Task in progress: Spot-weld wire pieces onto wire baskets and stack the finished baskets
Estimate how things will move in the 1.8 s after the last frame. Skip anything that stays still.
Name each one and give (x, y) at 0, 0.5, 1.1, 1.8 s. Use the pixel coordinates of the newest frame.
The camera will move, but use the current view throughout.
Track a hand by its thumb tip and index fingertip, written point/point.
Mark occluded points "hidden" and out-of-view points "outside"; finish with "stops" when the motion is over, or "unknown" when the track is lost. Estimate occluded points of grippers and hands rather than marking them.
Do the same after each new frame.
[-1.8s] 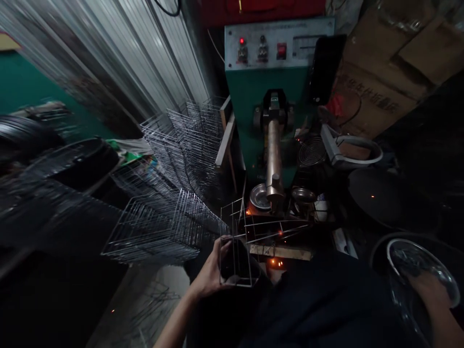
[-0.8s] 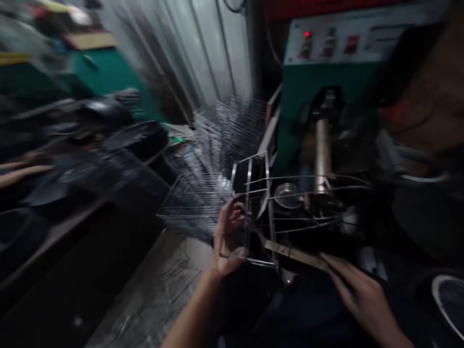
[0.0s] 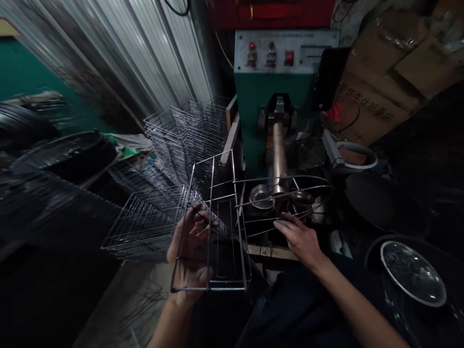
wire basket with long wire loop: (223, 220) (222, 218) (221, 206) (226, 195)
right hand: (287, 230)/(272, 224) (287, 227)/(273, 220) (285, 220)/(272, 215) (296, 215)/(283, 211)

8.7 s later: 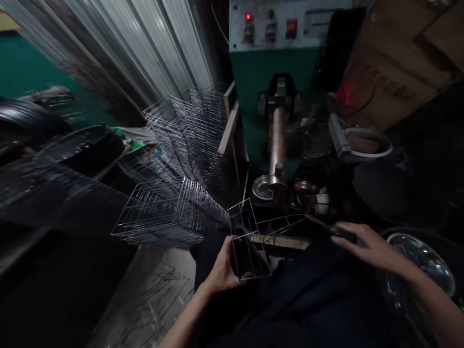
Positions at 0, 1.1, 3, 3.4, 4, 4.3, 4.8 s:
wire basket with long wire loop: (251, 239) (265, 254) (264, 247) (261, 252) (251, 252) (245, 240) (244, 238)
left hand: (247, 274)/(237, 237) (271, 316)/(258, 267) (279, 286)/(272, 258) (254, 293)/(246, 255) (247, 286)/(234, 251) (240, 276)/(233, 240) (239, 273)/(232, 235)

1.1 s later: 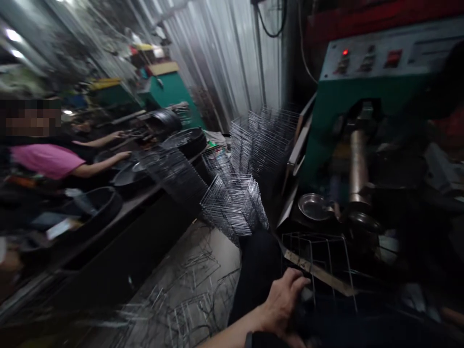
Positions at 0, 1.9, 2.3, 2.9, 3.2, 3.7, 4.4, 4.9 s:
wire basket with long wire loop: (319, 271) (312, 265) (315, 267) (302, 264) (299, 249) (297, 246) (299, 240) (299, 235)
left hand: (319, 341)/(311, 281) (326, 316)/(322, 281) (301, 306)/(299, 263) (295, 296)/(286, 255) (290, 281)/(287, 244) (289, 278)/(285, 239) (292, 273)/(288, 234) (292, 266)/(288, 230)

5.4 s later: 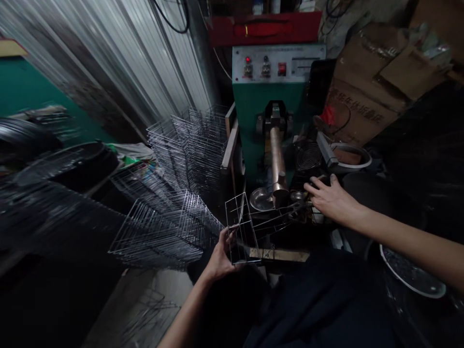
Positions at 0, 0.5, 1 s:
left hand: (244, 263)/(231, 227) (243, 253)/(230, 221) (242, 252)/(229, 221)
right hand: (319, 198)/(313, 201) (311, 191)/(307, 195) (311, 194)/(306, 196)

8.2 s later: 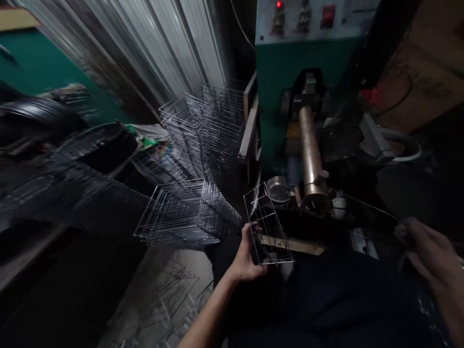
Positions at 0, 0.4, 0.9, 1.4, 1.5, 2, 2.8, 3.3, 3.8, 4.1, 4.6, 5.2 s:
rectangular wire basket: (267, 224) (269, 234) (266, 231) (269, 227) (271, 228) (276, 225) (282, 215) (286, 214) (289, 216) (290, 215) (289, 214) (289, 211)
bent wire piece: (371, 207) (325, 229) (317, 226) (320, 221) (321, 226) (321, 221) (302, 212) (303, 210) (305, 209) (305, 207) stops
left hand: (270, 263)/(255, 225) (268, 277)/(256, 231) (265, 274)/(254, 230) (268, 269)/(257, 226) (270, 270)/(260, 227) (272, 266)/(261, 223) (275, 250)/(270, 214) (280, 250)/(273, 213) (281, 251)/(273, 212) (283, 249)/(277, 211) stops
right hand: (401, 218)/(393, 225) (365, 223)/(374, 236) (341, 228)/(341, 235) (351, 221)/(367, 235) (346, 222)/(361, 234) (343, 218)/(361, 228) (323, 206)/(337, 213) (324, 202)/(337, 209) (326, 202)/(339, 207) (327, 200)/(340, 207) (328, 199)/(342, 206) (328, 199)/(338, 205)

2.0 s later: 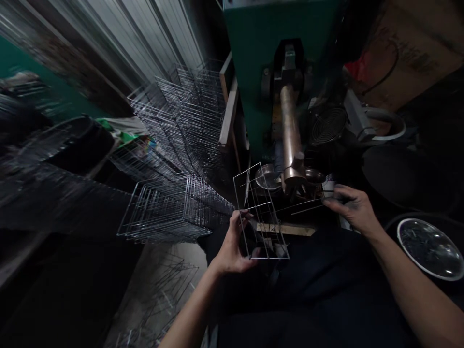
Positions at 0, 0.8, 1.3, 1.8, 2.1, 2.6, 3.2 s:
rectangular wire basket: (260, 213) (268, 203) (271, 201) (275, 203) (275, 201) (274, 200) (275, 197)
bent wire piece: (303, 205) (287, 197) (288, 196) (290, 194) (290, 192) stops
left hand: (257, 252)/(243, 212) (262, 236)/(255, 202) (267, 236)/(259, 201) (269, 237)/(259, 200) (270, 234)/(262, 199) stops
right hand: (322, 200)/(341, 208) (306, 190)/(321, 195) (307, 186)/(320, 192) (310, 185)/(323, 190) stops

